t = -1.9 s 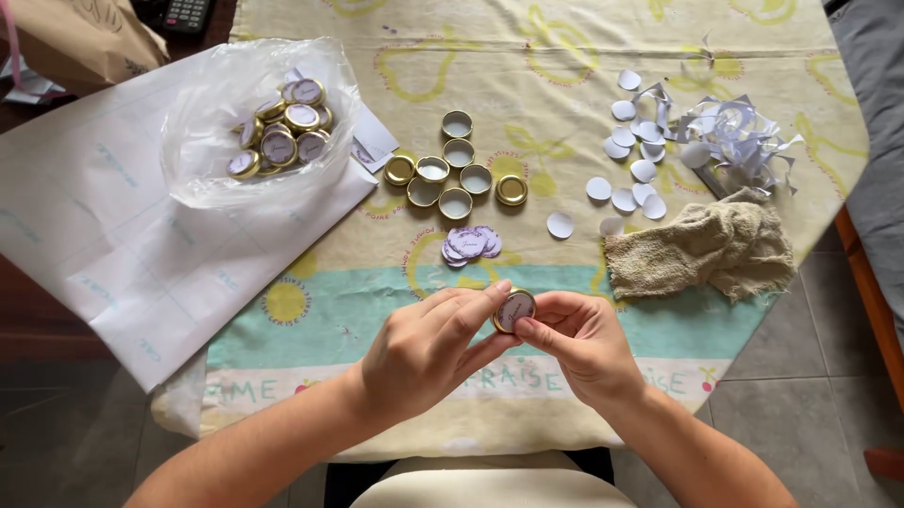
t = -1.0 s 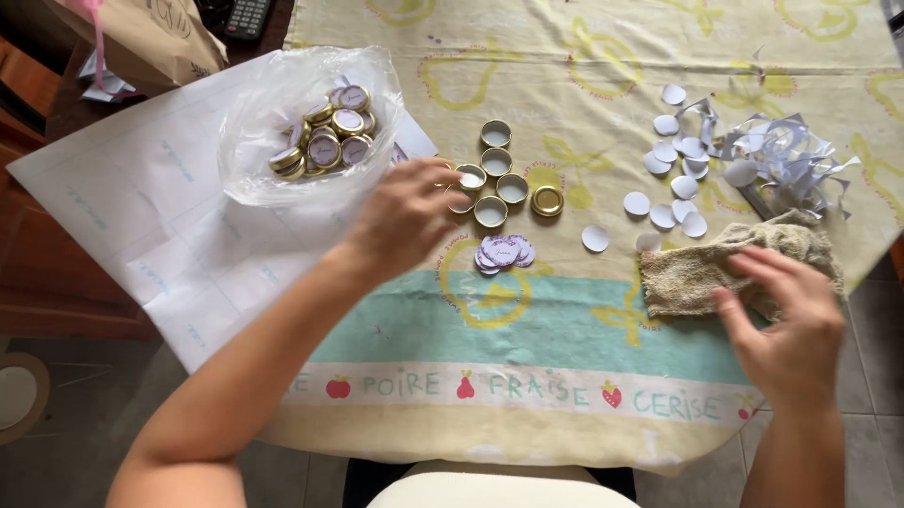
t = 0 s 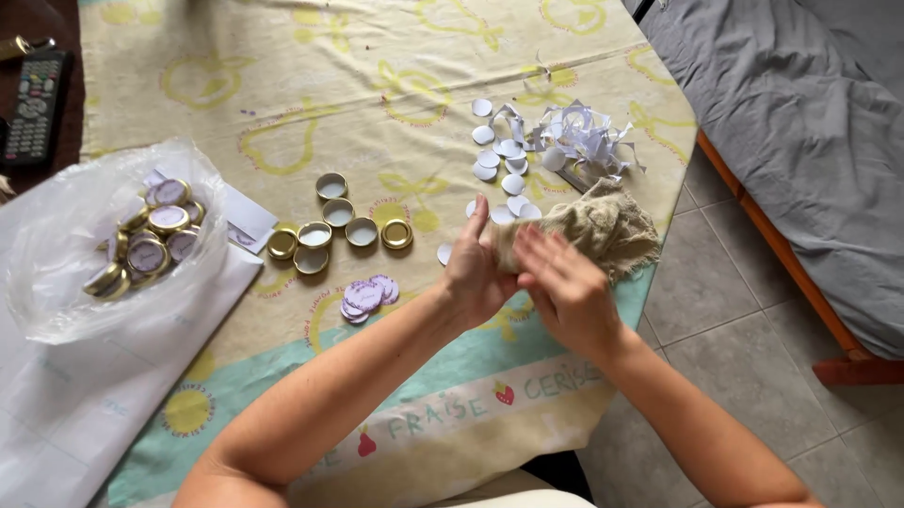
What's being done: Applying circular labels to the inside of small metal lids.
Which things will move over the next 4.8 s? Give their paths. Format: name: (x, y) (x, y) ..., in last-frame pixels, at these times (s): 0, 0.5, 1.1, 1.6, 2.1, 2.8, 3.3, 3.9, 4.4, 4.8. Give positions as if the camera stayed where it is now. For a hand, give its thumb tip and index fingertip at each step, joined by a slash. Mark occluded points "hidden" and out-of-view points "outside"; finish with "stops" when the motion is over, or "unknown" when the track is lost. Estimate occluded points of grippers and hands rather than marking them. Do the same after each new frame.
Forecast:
small gold metal lid: (443, 267) (483, 277) (411, 395) (409, 393) (409, 393) (409, 393) hidden hidden hidden hidden
round purple label: hidden hidden hidden hidden (343, 275) (363, 357) (362, 365) stops
left hand: (485, 213)/(536, 237) (449, 211)/(500, 263) (346, 344)/(347, 331) (370, 305)/(364, 303) (343, 277)/(346, 274) (356, 378)/(357, 355) (362, 391)/(351, 369) (360, 395)/(353, 372) stops
right hand: (520, 276)/(511, 246) (532, 291)/(537, 265) (404, 415)/(406, 390) (424, 394)/(421, 383) (414, 384)/(407, 375) (380, 362)/(373, 351) (389, 385)/(373, 370) (398, 400)/(377, 378) stops

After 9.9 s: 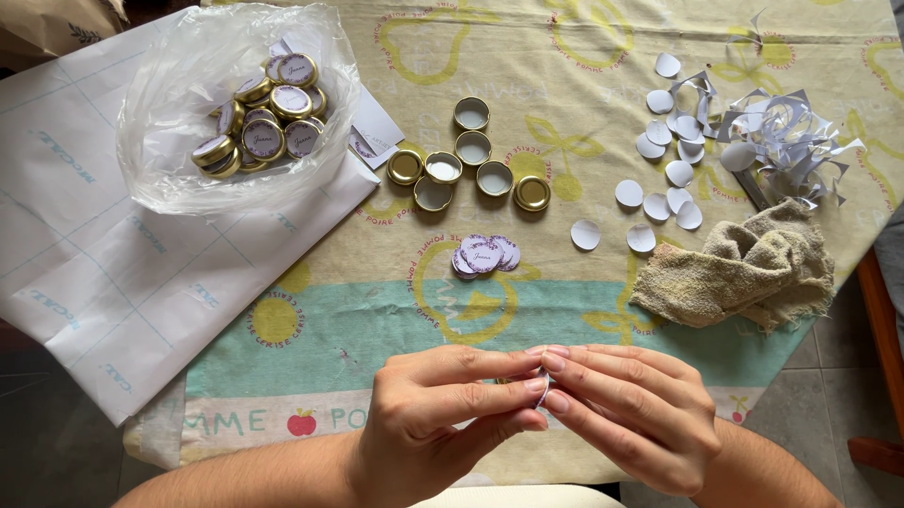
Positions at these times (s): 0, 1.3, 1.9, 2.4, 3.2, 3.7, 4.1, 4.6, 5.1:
round purple label: (542, 384) (543, 383) (537, 379) (538, 378) (538, 378) (538, 377) (538, 378) (553, 351) (668, 208)
left hand: (536, 419)/(542, 393) (536, 419)/(542, 389) (534, 418)/(536, 394) (536, 418)/(538, 391) (538, 419)/(541, 391) (536, 417)/(540, 390) (536, 417)/(540, 390) (551, 386)/(556, 354) (628, 256)/(656, 205)
right hand: (573, 435)/(544, 396) (577, 438)/(546, 395) (571, 421)/(546, 396) (569, 422)/(547, 394) (568, 414)/(550, 390) (571, 415)/(549, 391) (571, 420)/(549, 392) (564, 378)/(557, 354) (675, 249)/(664, 211)

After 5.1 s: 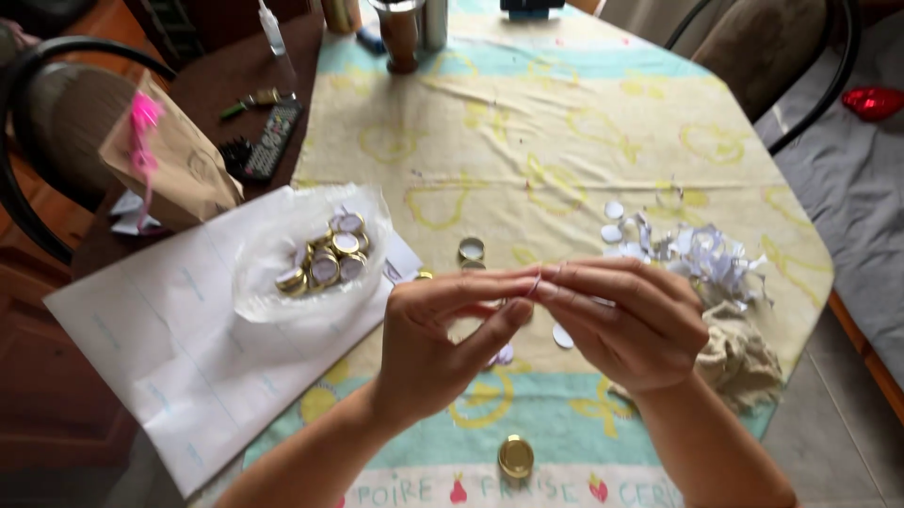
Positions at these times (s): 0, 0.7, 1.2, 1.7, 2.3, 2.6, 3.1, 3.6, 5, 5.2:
round purple label: (537, 286) (536, 310) (511, 282) (516, 288) (514, 288) (514, 289) (514, 289) (518, 293) (534, 315) (533, 316)
left hand: (527, 311)/(536, 287) (530, 332)/(539, 313) (514, 303)/(525, 290) (516, 306)/(529, 293) (518, 308)/(527, 293) (518, 308)/(527, 293) (516, 307)/(529, 294) (521, 314)/(526, 298) (527, 338)/(529, 320) (525, 340)/(528, 321)
right hand: (537, 302)/(532, 287) (532, 327)/(541, 311) (542, 309)/(529, 295) (539, 306)/(530, 305) (538, 308)/(529, 307) (537, 309)/(529, 307) (536, 309)/(527, 308) (536, 314)/(528, 315) (541, 333)/(543, 320) (541, 334)/(543, 320)

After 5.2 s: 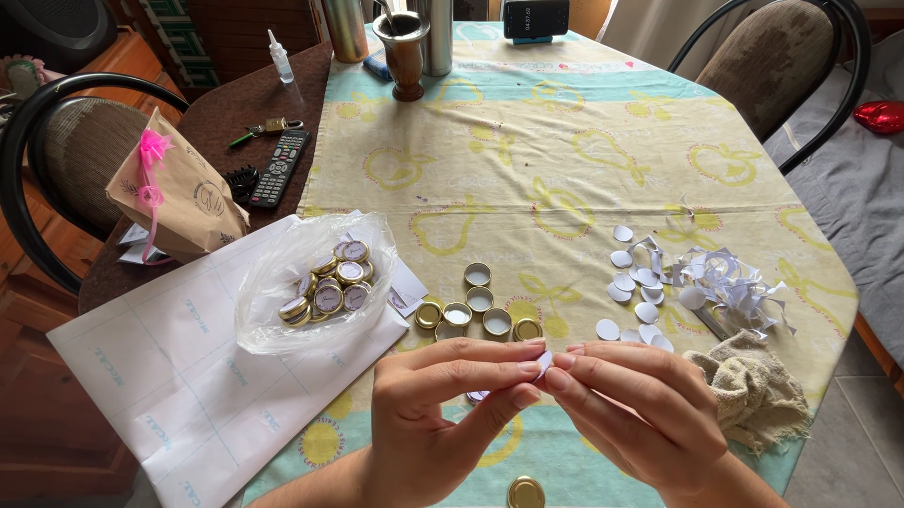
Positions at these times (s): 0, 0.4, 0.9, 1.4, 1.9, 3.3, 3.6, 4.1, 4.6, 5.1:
round purple label: (541, 364) (541, 365) (541, 363) (540, 364) (517, 346) (528, 352) (532, 337) (534, 337) (512, 360) (510, 499)
round white backing paper: hidden hidden hidden hidden hidden hidden hidden (539, 333) (580, 331) (613, 328)
left hand: (532, 392)/(535, 372) (535, 393)/(537, 375) (535, 391)/(534, 372) (534, 393)/(536, 374) (526, 376)/(524, 356) (527, 377)/(543, 365) (537, 370)/(535, 355) (522, 354)/(531, 353) (491, 360)/(502, 361) (512, 505)/outside
right hand: (549, 381)/(551, 368) (549, 384)/(547, 371) (548, 381)/(546, 369) (548, 381)/(551, 371) (547, 364)/(538, 354) (551, 365)/(542, 372) (544, 356)/(548, 355) (538, 354)/(537, 358) (661, 319)/(668, 297) (518, 476)/(518, 473)

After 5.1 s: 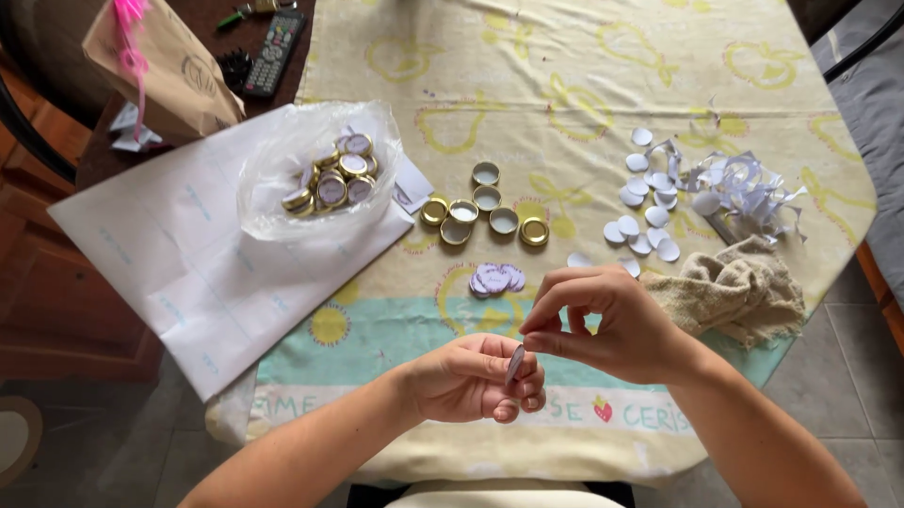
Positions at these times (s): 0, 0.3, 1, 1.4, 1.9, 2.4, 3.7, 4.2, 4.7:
small gold metal lid: (529, 356) (526, 362) (520, 372) stops
round purple label: (516, 363) (521, 389) (524, 374) stops
left hand: (516, 370)/(512, 375) (524, 383)/(532, 399) (522, 392)/(506, 366) (522, 388)/(509, 373) (520, 387)/(513, 379) (519, 387)/(510, 381) (517, 390)/(509, 367) (517, 392)/(504, 362) (510, 393)/(505, 357)
right hand: (525, 340)/(525, 337) (525, 377)/(543, 378) (534, 377)/(540, 379) (535, 375)/(542, 377) (534, 377)/(543, 380) (534, 380)/(543, 380) (554, 389)/(538, 381) (540, 397)/(527, 378) (523, 393)/(516, 376)

